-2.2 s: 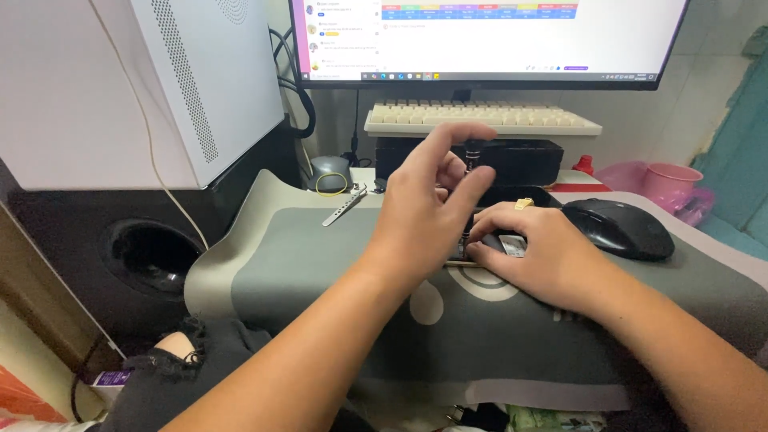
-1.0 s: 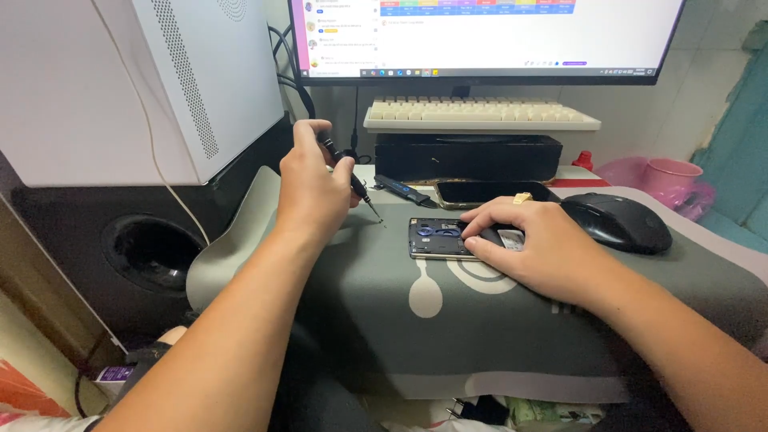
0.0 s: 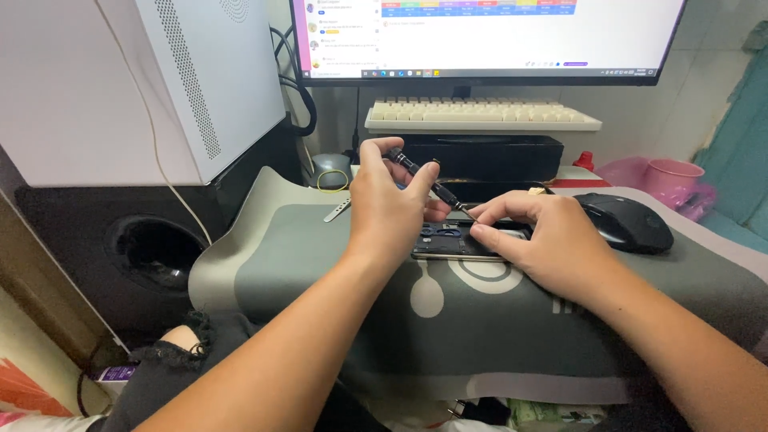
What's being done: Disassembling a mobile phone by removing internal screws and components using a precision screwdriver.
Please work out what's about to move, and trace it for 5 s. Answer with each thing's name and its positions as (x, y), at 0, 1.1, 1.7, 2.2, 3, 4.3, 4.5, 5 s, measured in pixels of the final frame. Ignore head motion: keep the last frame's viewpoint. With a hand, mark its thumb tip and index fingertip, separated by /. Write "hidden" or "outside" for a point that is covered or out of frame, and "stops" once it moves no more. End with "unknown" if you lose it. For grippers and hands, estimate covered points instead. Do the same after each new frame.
black precision screwdriver: (432, 185) (397, 171) (404, 174) (411, 174) (424, 173) (420, 172) (414, 169) (374, 169)
opened black mobile phone: (475, 241) (475, 241) (475, 241) (475, 241) (475, 241) (475, 241) (475, 241) (513, 265)
left hand: (430, 165)/(399, 144) (396, 147)/(384, 109) (401, 150)/(389, 119) (412, 153)/(404, 118) (418, 147)/(430, 114) (421, 154)/(423, 115) (416, 155)/(412, 111) (367, 148)/(357, 114)
right hand: (477, 230)/(471, 227) (455, 254)/(462, 217) (459, 258)/(464, 218) (458, 258)/(466, 221) (456, 256)/(461, 226) (457, 256)/(464, 230) (459, 257)/(466, 225) (490, 254)/(473, 198)

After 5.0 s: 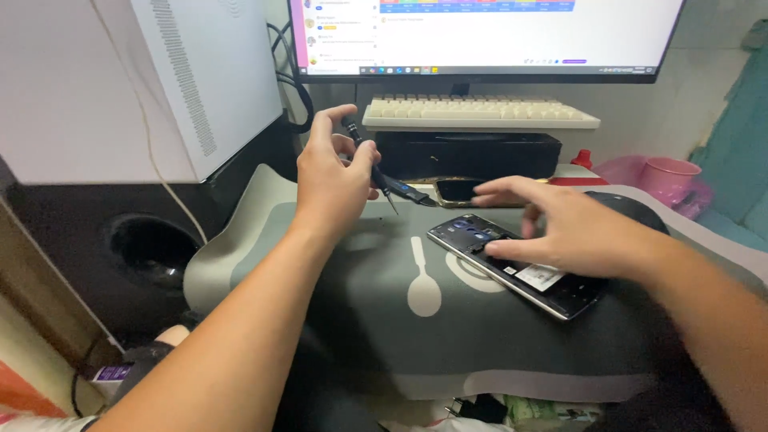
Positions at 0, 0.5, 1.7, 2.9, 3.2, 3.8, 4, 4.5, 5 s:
black precision screwdriver: (373, 167) (354, 171) (419, 180) (424, 174) (428, 172) (420, 171) (424, 174) (438, 175) (439, 175)
opened black mobile phone: (514, 264) (481, 252) (477, 247) stops
left hand: (367, 146)/(356, 111) (348, 153)/(331, 124) (411, 159)/(380, 139) (421, 155)/(395, 122) (425, 156)/(402, 116) (422, 159)/(412, 116) (427, 162)/(418, 117) (442, 149)/(447, 114) (431, 146)/(451, 116)
right hand: (490, 252)/(473, 196) (486, 233)/(525, 214) (459, 221)/(459, 218) (462, 224)/(463, 222) (463, 223)/(463, 221) (452, 227)/(450, 227) (453, 227)/(450, 225) stops

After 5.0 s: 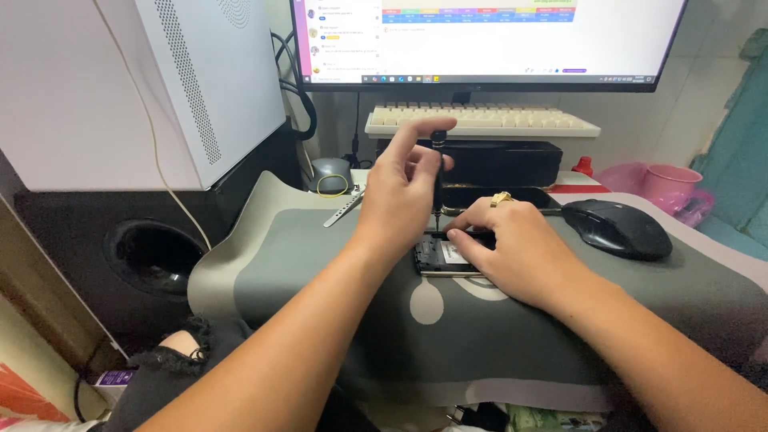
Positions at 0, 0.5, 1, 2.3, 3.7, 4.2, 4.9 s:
black precision screwdriver: (438, 181) (440, 181) (348, 175) (423, 185) (411, 180) (417, 181) (424, 181)
left hand: (429, 153)/(450, 123) (433, 161)/(454, 122) (347, 167)/(324, 130) (415, 176)/(402, 137) (414, 165)/(412, 124) (415, 151)/(425, 121) (420, 152)/(436, 121)
right hand: (450, 232)/(451, 226) (451, 232)/(452, 228) (424, 259)/(435, 231) (458, 233)/(456, 236) (427, 260)/(432, 232) stops

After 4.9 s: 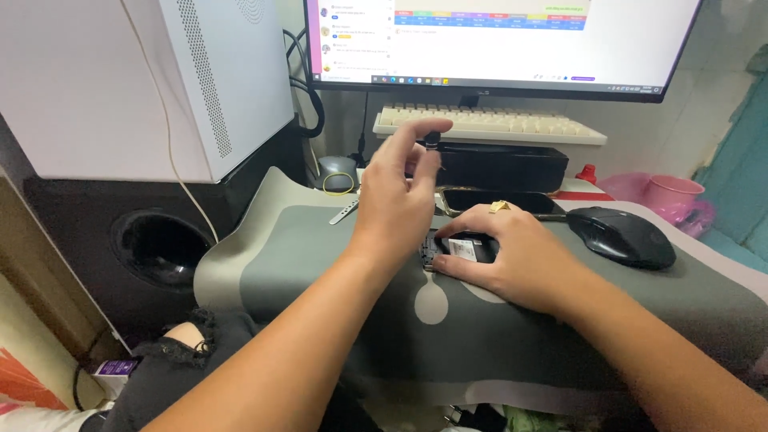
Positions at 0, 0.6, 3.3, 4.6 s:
black precision screwdriver: (432, 184) (435, 183) hidden (402, 183)

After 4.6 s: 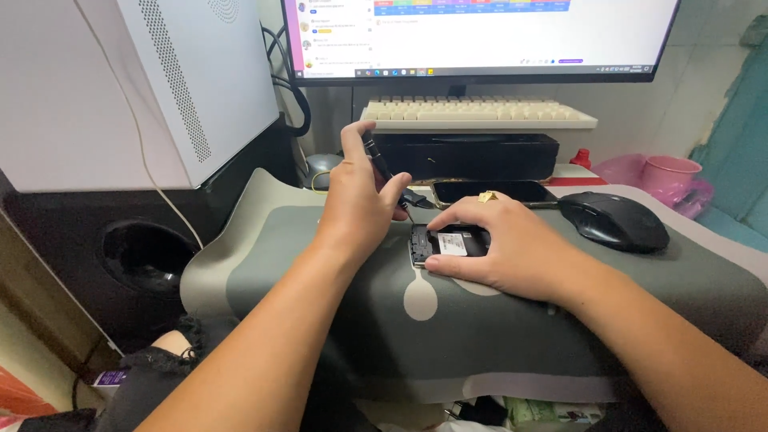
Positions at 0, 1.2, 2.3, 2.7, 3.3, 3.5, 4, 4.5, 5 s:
black precision screwdriver: (389, 178) (409, 173) (408, 174) (390, 166) (360, 161) (384, 173) (404, 173) (411, 173) (415, 174)
left hand: (404, 178)/(370, 126) (407, 161)/(413, 113) (410, 177)/(407, 109) (397, 170)/(369, 108) (370, 158)/(358, 142) (390, 173)/(362, 122) (407, 182)/(394, 118) (413, 184)/(409, 117) (418, 172)/(418, 114)

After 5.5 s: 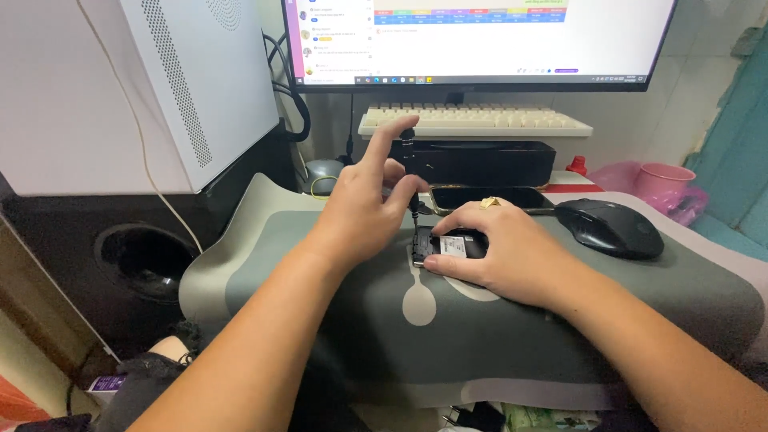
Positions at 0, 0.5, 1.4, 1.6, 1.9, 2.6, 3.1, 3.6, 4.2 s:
black precision screwdriver: (412, 180) (405, 180) (355, 179) (347, 166) (407, 182) (431, 183) (413, 182) (429, 182) (427, 181)
left hand: (414, 177)/(413, 120) (414, 184)/(402, 121) (362, 173)/(351, 167) (361, 161)/(348, 146) (412, 184)/(386, 126) (427, 194)/(418, 129) (410, 182)/(397, 126) (424, 186)/(426, 122) (426, 182)/(424, 119)
right hand: (422, 262)/(435, 230) (422, 262)/(434, 230) (433, 276)/(439, 237) stops

